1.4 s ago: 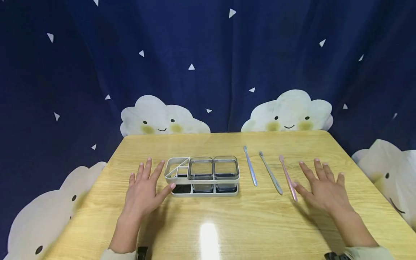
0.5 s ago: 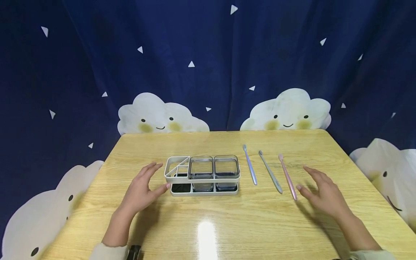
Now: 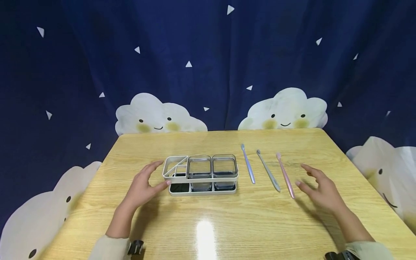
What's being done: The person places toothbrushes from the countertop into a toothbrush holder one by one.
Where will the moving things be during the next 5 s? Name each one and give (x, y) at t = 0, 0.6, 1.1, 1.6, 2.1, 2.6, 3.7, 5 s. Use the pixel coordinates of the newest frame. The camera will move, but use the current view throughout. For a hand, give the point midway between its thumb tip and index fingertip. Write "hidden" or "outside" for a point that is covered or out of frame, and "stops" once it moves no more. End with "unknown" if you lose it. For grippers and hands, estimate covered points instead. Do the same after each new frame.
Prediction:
right hand: (300, 173) (297, 169) (295, 168) (294, 166) (292, 165) (291, 164) (287, 163) (282, 166)

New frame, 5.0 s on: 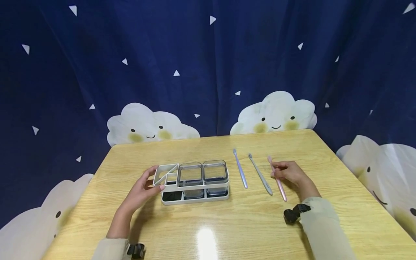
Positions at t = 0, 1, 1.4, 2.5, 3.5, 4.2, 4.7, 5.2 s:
pink toothbrush: (277, 178) (277, 178) (276, 178) (279, 177) (277, 176) (272, 171) (268, 167) (262, 162)
right hand: (273, 169) (275, 169) (276, 168) (277, 167) (276, 163) (270, 159) (267, 154) (261, 152)

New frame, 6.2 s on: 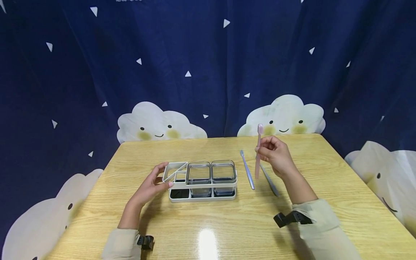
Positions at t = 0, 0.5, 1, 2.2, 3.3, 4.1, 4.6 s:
pink toothbrush: (259, 152) (255, 144) (248, 141) (220, 143) (195, 150) (188, 159) (186, 164)
right hand: (260, 146) (258, 140) (250, 137) (222, 138) (200, 145) (191, 153) (189, 158)

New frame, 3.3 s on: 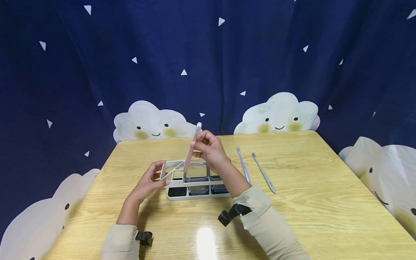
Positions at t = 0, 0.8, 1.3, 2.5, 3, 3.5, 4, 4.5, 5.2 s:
pink toothbrush: (192, 148) (185, 157) (183, 162) (182, 170) stops
right hand: (197, 142) (188, 151) (186, 156) (183, 165) (186, 162) (199, 159) (208, 160) (219, 157) (235, 154)

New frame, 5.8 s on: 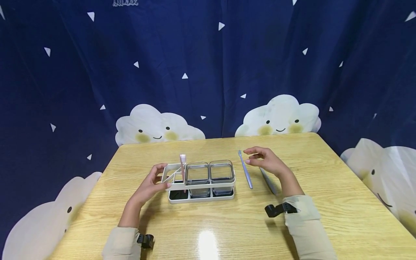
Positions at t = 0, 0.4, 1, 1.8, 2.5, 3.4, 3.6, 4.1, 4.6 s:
right hand: (247, 157) (252, 158) (257, 160) (258, 164) (258, 166) stops

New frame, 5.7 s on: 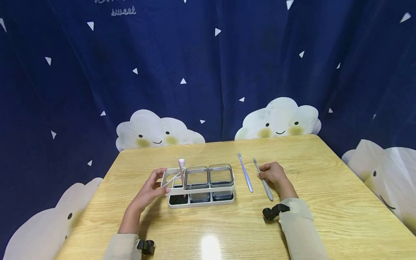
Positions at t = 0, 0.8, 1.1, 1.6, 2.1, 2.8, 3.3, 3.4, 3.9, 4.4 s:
gray toothbrush: (263, 180) (264, 178) (264, 177) (262, 176) (261, 173) (259, 169) (256, 166) (256, 166) (252, 162) (249, 157)
right hand: (260, 173) (261, 169) (261, 167) (260, 166) (260, 162) (258, 160) (256, 156) (256, 155) (254, 154) (251, 152)

